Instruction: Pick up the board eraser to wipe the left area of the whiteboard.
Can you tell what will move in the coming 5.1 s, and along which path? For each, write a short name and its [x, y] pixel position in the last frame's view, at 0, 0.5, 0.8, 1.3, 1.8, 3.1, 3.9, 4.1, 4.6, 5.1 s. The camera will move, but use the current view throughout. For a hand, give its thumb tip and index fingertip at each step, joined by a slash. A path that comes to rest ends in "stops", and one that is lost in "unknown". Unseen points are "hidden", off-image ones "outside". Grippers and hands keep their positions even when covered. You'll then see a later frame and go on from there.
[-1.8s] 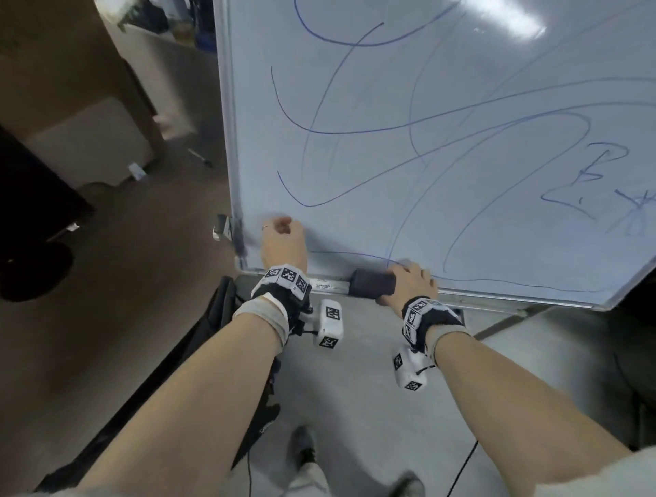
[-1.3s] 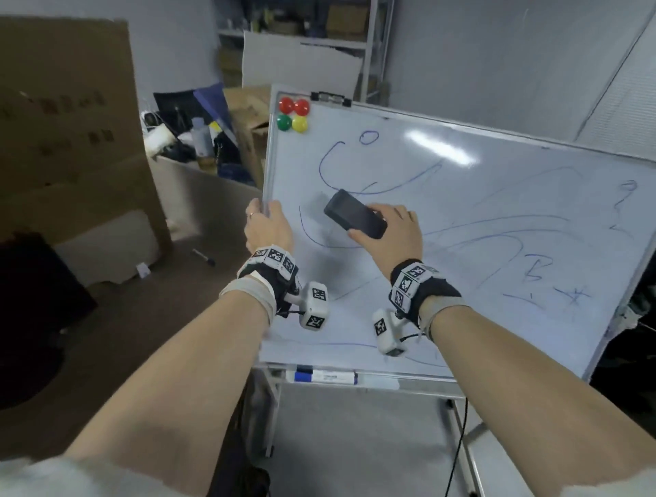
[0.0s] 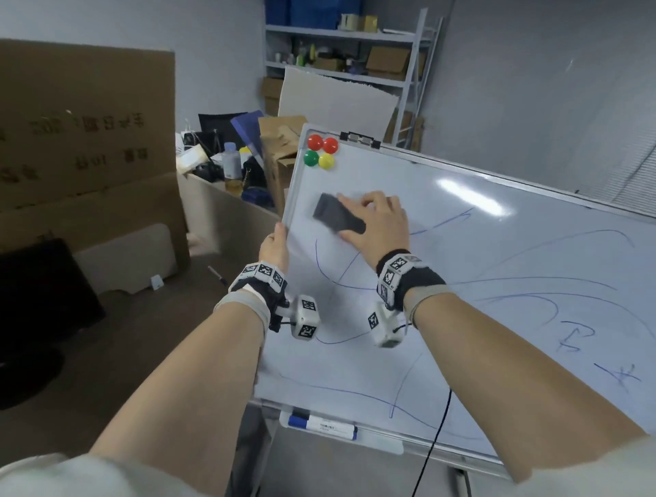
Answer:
dark gray board eraser: [340, 215] [316, 251] [346, 233] [311, 301] [298, 348] [343, 362] [334, 353] [317, 394] [344, 313] [353, 286]
left hand: [279, 223]/[289, 239] [265, 246]/[283, 263] [265, 267]/[279, 289] [255, 305]/[261, 314] [253, 332]/[260, 327] [252, 335]/[255, 334] [260, 288]/[267, 301] [260, 300]/[269, 312] [257, 288]/[268, 309] [262, 262]/[274, 274]
right hand: [343, 230]/[345, 194] [320, 269]/[322, 234] [350, 253]/[356, 218] [317, 318]/[320, 285] [307, 364]/[304, 332] [345, 384]/[353, 355] [343, 370]/[347, 344] [329, 414]/[327, 388] [350, 333]/[358, 308] [354, 304]/[367, 279]

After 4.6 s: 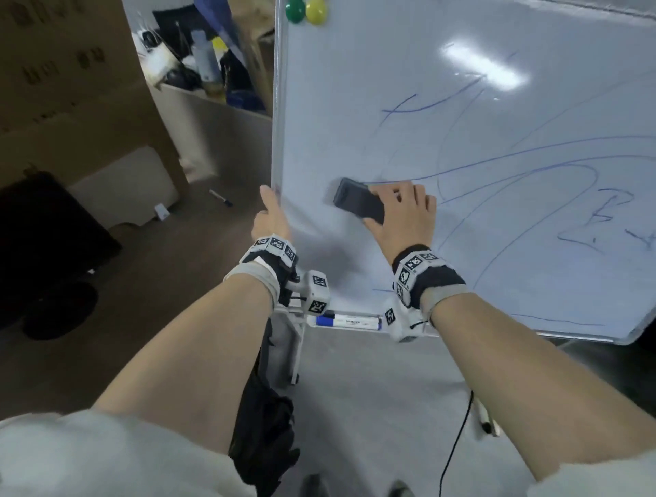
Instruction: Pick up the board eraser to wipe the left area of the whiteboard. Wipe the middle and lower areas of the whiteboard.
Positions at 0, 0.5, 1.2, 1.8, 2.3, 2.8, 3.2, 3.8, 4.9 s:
dark gray board eraser: [360, 201] [366, 170] [353, 147] [421, 112] [511, 86] [508, 63] [463, 86] [487, 85] [396, 193]
left hand: [262, 187]/[278, 212] [263, 159]/[278, 174] [261, 158]/[277, 167] [259, 158]/[274, 173] [361, 73]/[321, 45] [423, 2]/outside outside [419, 13]/outside [320, 200]/[283, 187]
right hand: [367, 223]/[374, 196] [369, 191]/[381, 161] [353, 170]/[366, 140] [408, 133]/[437, 118] [494, 107]/[529, 91] [496, 86]/[525, 62] [461, 108]/[481, 74] [481, 109]/[506, 74] [405, 208]/[406, 180]

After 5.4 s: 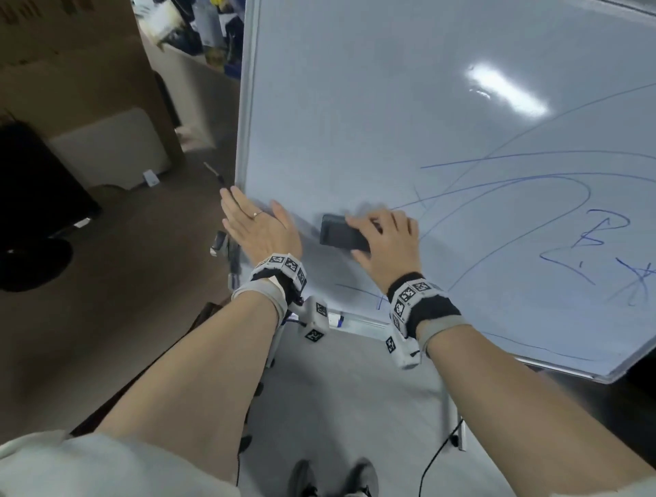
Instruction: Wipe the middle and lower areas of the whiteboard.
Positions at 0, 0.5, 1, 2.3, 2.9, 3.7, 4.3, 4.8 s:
dark gray board eraser: [346, 234] [344, 259] [340, 282] [379, 304] [412, 313] [467, 280] [497, 294] [518, 308]
left hand: [272, 205]/[232, 193] [283, 264]/[248, 254] [280, 265]/[249, 261] [310, 284]/[292, 311] [334, 295]/[328, 307] [372, 313]/[359, 310] [405, 315]/[392, 331] [428, 323]/[440, 325]
right hand: [357, 252]/[354, 221] [355, 275]/[353, 248] [349, 299]/[349, 274] [390, 321]/[390, 298] [417, 331]/[423, 306] [467, 301]/[486, 281] [503, 311]/[513, 289] [524, 326]/[533, 303]

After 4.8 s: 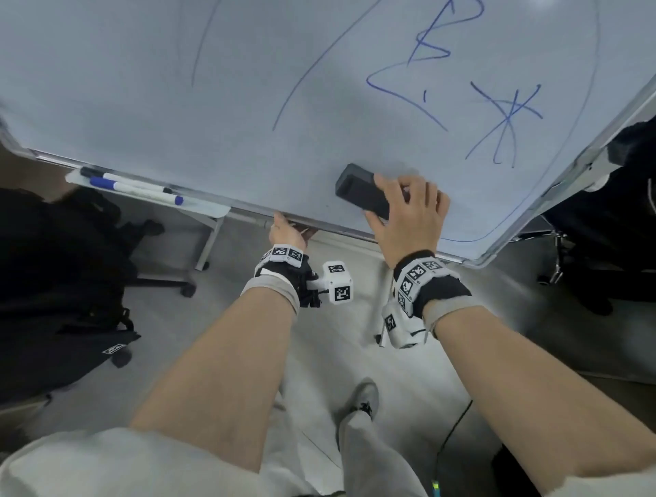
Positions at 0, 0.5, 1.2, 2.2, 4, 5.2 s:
dark gray board eraser: [364, 192] [348, 235] [464, 230] [393, 244] [606, 155] [531, 132]
left hand: [281, 215]/[300, 219] [274, 225]/[289, 234] [340, 225]/[358, 229] [347, 235]/[371, 239] [370, 215]/[340, 230] [365, 198]/[335, 219]
right hand: [369, 215]/[380, 185] [357, 252]/[359, 224] [464, 252]/[486, 227] [399, 265]/[410, 243] [575, 168]/[623, 162] [512, 163]/[554, 136]

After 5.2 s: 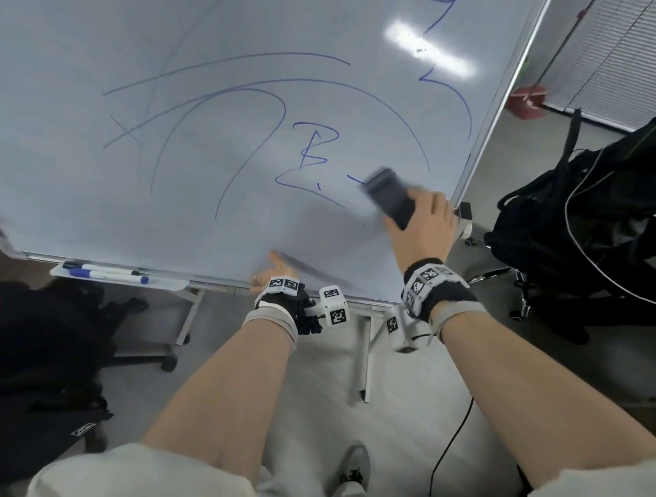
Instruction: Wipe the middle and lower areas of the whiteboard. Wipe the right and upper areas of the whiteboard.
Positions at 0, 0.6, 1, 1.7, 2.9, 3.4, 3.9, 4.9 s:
dark gray board eraser: [391, 198] [414, 188] [375, 203] [394, 195] [315, 215] [303, 203] [291, 191] [232, 215]
left hand: [290, 257]/[272, 276] [311, 316]/[298, 311] [311, 304]/[297, 306] [316, 312]/[303, 309] [280, 302]/[278, 304] unknown
right hand: [385, 220]/[407, 199] [403, 209]/[431, 193] [370, 228]/[390, 205] [383, 216]/[406, 193] [321, 238]/[327, 208] unknown

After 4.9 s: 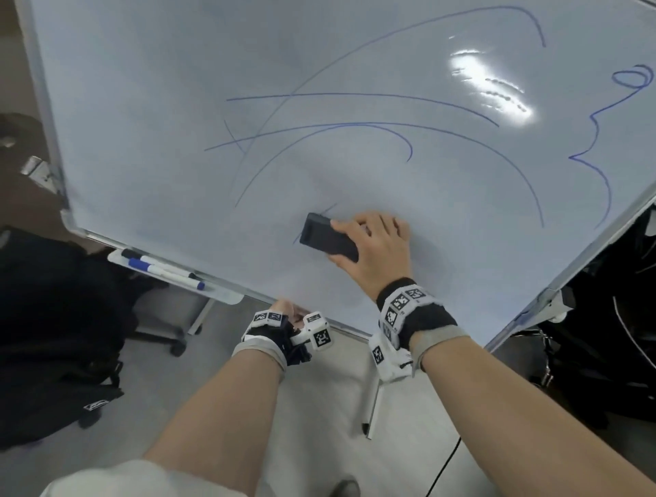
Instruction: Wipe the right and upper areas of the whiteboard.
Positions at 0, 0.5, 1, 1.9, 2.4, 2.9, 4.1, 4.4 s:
dark gray board eraser: [330, 238] [294, 262] [261, 197] [212, 202] [207, 147] [255, 111] [314, 141] [328, 132]
left hand: [298, 317]/[314, 317] [268, 286]/[270, 287] [231, 279]/[236, 293] [176, 246]/[198, 300] [174, 238]/[198, 294] [181, 253]/[214, 307] [179, 259]/[206, 298] [177, 233]/[160, 265]
right hand: [335, 258]/[341, 227] [299, 281]/[298, 251] [265, 215]/[272, 182] [220, 221]/[220, 189] [213, 170]/[218, 132] [240, 129]/[277, 112] [298, 155]/[338, 143] [313, 150]/[353, 132]

